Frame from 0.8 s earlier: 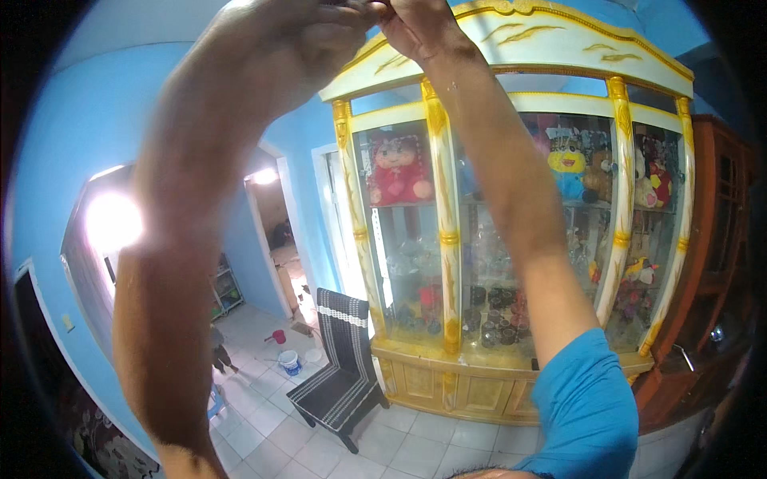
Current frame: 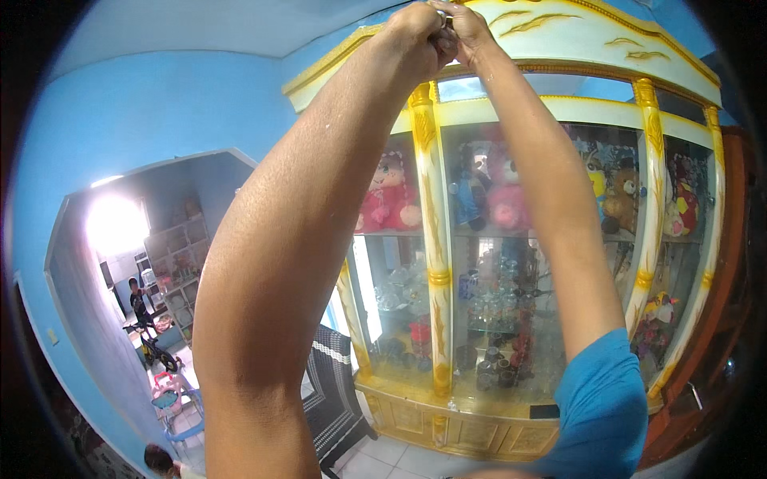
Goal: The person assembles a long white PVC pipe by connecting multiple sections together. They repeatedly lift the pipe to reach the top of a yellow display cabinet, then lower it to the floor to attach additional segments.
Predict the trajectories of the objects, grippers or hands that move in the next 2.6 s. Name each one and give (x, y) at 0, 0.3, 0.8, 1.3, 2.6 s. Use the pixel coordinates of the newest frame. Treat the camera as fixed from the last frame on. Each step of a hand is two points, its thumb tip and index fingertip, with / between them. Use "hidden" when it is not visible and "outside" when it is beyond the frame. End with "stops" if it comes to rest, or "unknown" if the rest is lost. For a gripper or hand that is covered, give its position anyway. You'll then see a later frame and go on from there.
white PVC pipe: (446, 20) (419, 20) hidden hidden (369, 344)
left hand: (443, 19)/(459, 21) (413, 16)/(435, 19) unknown
right hand: (431, 2)/(431, 11) outside/(404, 3) unknown

